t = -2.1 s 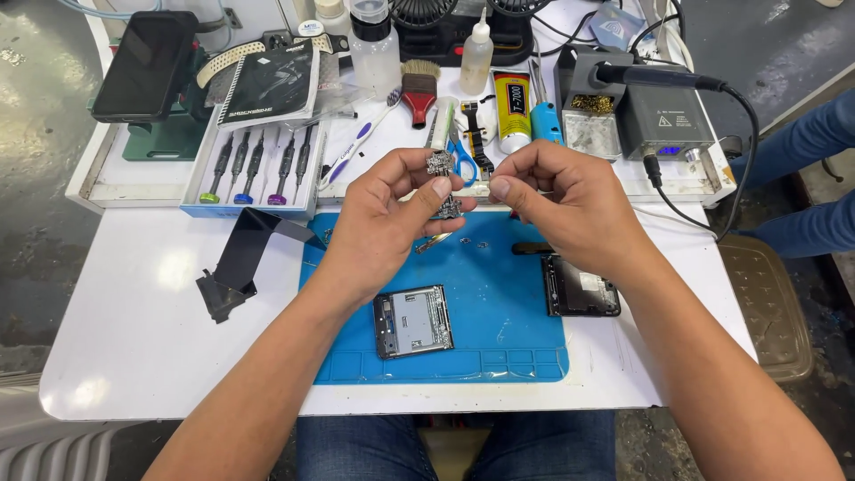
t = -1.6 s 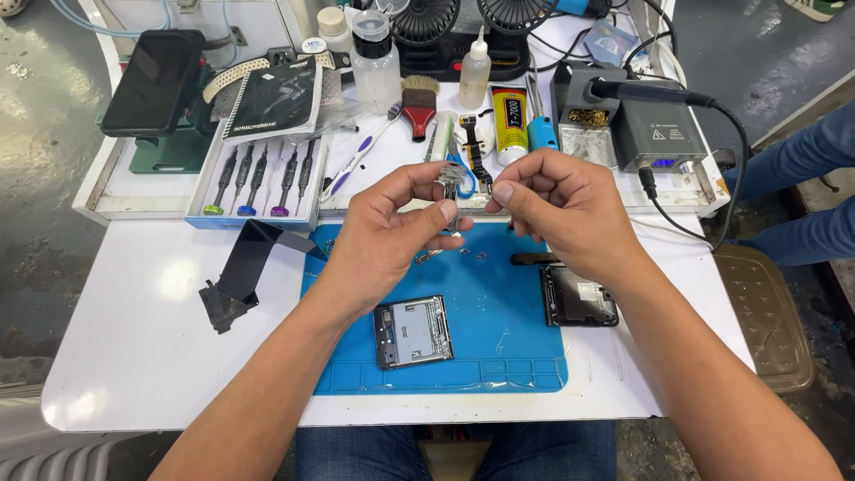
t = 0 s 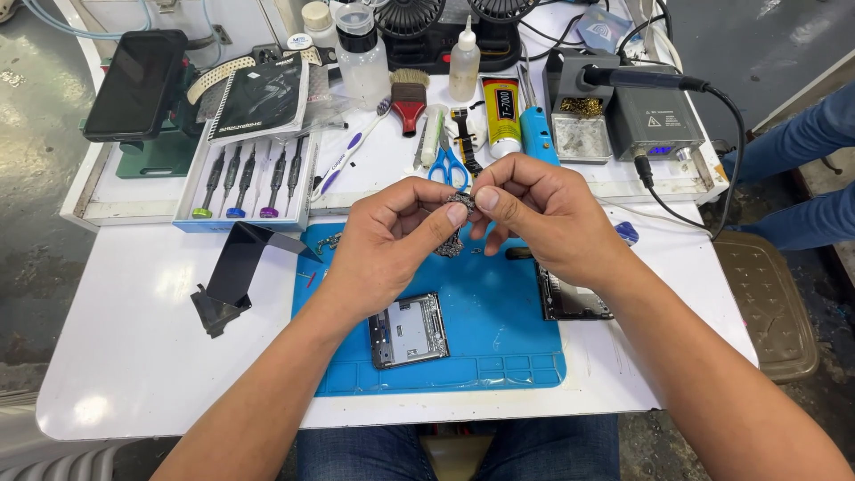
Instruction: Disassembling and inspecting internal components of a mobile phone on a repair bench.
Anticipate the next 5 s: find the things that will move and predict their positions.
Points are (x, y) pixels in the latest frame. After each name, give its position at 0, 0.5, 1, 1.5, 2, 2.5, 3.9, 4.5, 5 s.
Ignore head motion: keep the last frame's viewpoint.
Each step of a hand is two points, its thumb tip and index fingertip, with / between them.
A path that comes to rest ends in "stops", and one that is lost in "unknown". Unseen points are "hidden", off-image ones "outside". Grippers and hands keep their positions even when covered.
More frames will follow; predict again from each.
tiny metal hinge bracket: (472, 196) (472, 197) (474, 198) (471, 202) (472, 201) (470, 197) (469, 193) (483, 182) (482, 181)
right hand: (481, 190)/(469, 196) (479, 190)/(467, 198) (485, 188)/(472, 196) (479, 193)/(470, 199) (480, 191)/(470, 199) (477, 190)/(467, 200) (479, 183)/(467, 194) (497, 173)/(481, 184) (496, 176)/(480, 187)

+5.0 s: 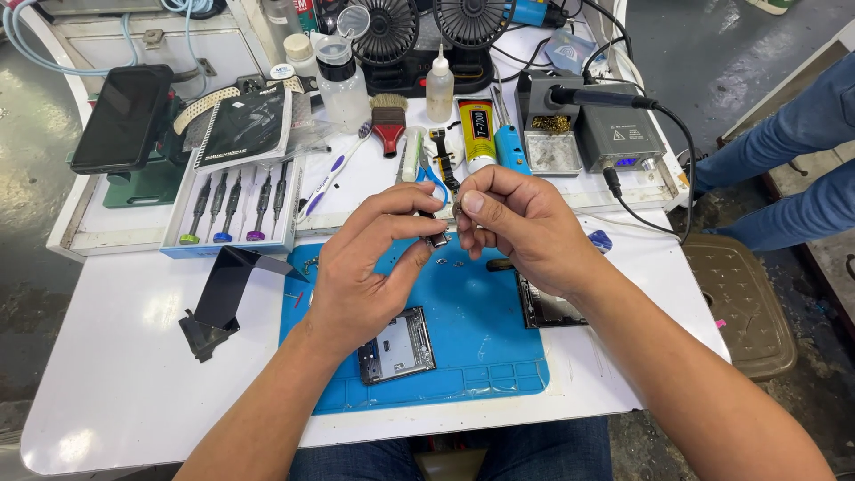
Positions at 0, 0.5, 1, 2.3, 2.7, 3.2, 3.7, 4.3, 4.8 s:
tiny metal hinge bracket: (456, 199) (453, 208) (446, 216) hidden hidden hidden hidden hidden hidden
left hand: (430, 238)/(444, 223) (429, 227)/(440, 213) (434, 222)/(442, 208) (433, 220)/(441, 209) (432, 221)/(440, 208) (429, 226)/(433, 206) (425, 222)/(429, 199) (435, 230)/(439, 207) (435, 227)/(436, 206)
right hand: (468, 194)/(455, 205) (464, 198)/(451, 208) (453, 204)/(443, 216) (450, 215)/(445, 209) (448, 215)/(443, 208) (445, 217)/(443, 209) (449, 206)/(440, 198) (454, 202)/(447, 201) (456, 195)/(446, 198)

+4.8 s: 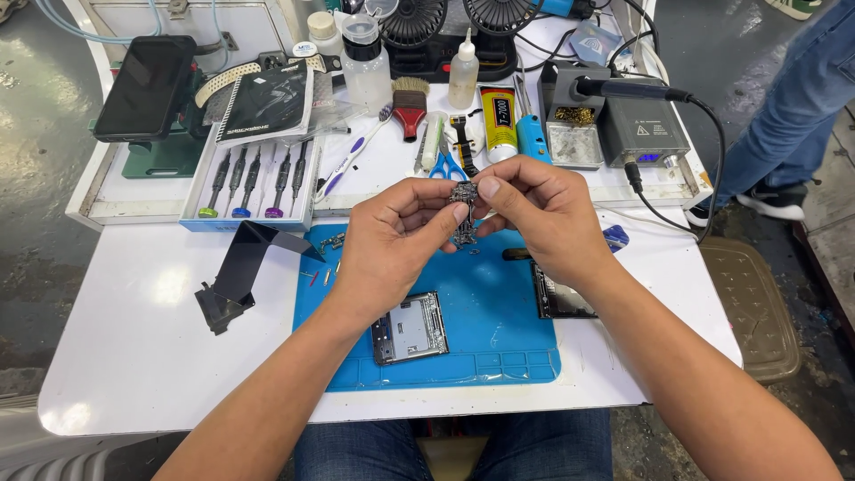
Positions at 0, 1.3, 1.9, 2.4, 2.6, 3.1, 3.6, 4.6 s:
metal phone hinge assembly: (464, 214) (430, 185) (442, 187) (434, 177) (429, 180) (438, 177) (443, 180) (445, 182)
tiny metal hinge bracket: hidden (473, 221) (468, 203) stops
left hand: (462, 211)/(463, 190) (421, 181)/(420, 165) (445, 199)/(433, 165) (448, 206)/(423, 159) (451, 209)/(424, 157) (453, 204)/(437, 148) (452, 206)/(434, 164) (454, 207)/(438, 164)
right hand: (483, 179)/(472, 183) (480, 221)/(480, 215) (478, 202)/(472, 180) (479, 197)/(479, 183) (477, 195)/(474, 185) (480, 193)/(469, 183) (473, 203)/(470, 188) (477, 201)/(468, 189)

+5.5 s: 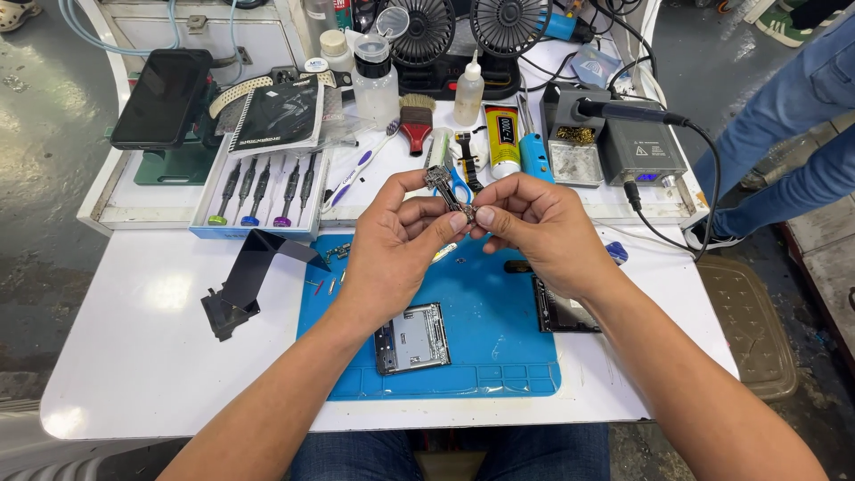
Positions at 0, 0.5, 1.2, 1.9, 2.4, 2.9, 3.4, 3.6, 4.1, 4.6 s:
metal phone hinge assembly: (450, 196) (446, 195) (446, 198) (443, 195) (442, 195) (441, 192) (434, 199) (425, 200) (451, 202) (455, 222)
left hand: (455, 220)/(436, 183) (453, 216)/(438, 184) (456, 212)/(443, 184) (457, 214)/(443, 187) (458, 213)/(445, 184) (456, 216)/(439, 186) (462, 216)/(430, 166) (452, 214)/(437, 191) (448, 205)/(452, 186) (456, 215)/(467, 187)

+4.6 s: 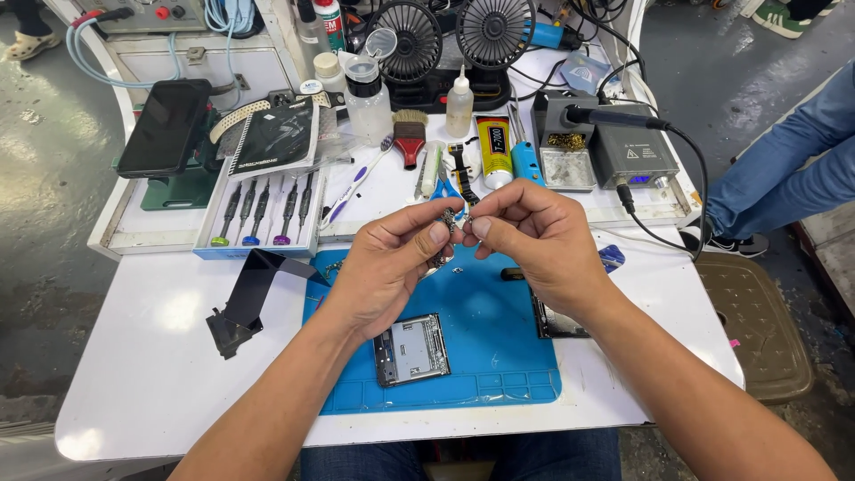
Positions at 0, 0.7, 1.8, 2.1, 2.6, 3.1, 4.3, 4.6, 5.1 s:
metal phone hinge assembly: (446, 235) (448, 230) (433, 208) (427, 206) (428, 209) (408, 199) (423, 203) (425, 203) (447, 211)
left hand: (447, 228)/(457, 200) (447, 225)/(445, 202) (437, 220)/(426, 191) (435, 216)/(424, 192) (439, 220)/(427, 197) (416, 206)/(401, 189) (432, 213)/(417, 191) (433, 215)/(416, 191) (457, 234)/(442, 192)
right hand: (472, 225)/(470, 212) (466, 230)/(465, 220) (464, 231)/(462, 218) (467, 223)/(464, 217) (471, 216)/(466, 220) (439, 340)/(426, 338) (466, 238)/(467, 223) (470, 229)/(471, 215) (468, 246)/(468, 207)

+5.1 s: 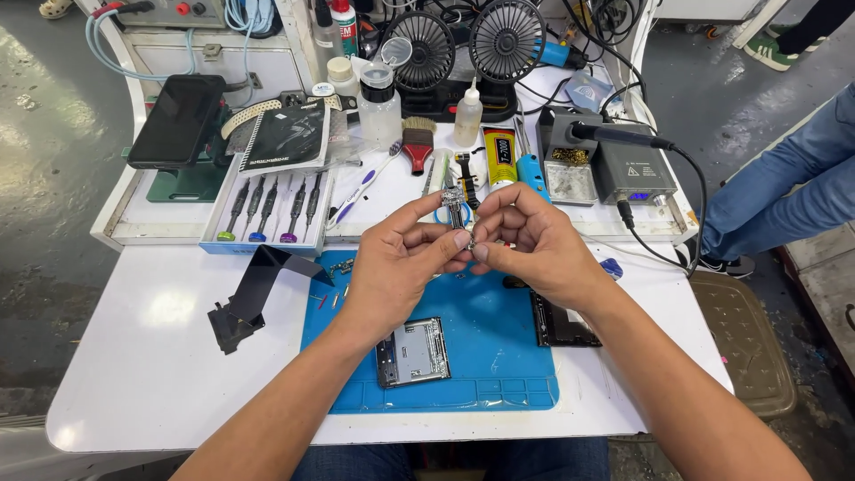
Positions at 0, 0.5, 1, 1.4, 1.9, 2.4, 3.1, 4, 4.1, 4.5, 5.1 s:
left hand: (466, 239)/(451, 197) (464, 251)/(450, 193) (455, 237)/(434, 181) (452, 237)/(439, 186) (452, 234)/(436, 190) (450, 233)/(433, 188) (453, 234)/(437, 189) stops
right hand: (474, 251)/(476, 213) (475, 252)/(477, 196) (467, 236)/(469, 229) (466, 235)/(468, 228) (464, 238)/(466, 233) (472, 231)/(473, 227) (475, 230)/(468, 232) stops

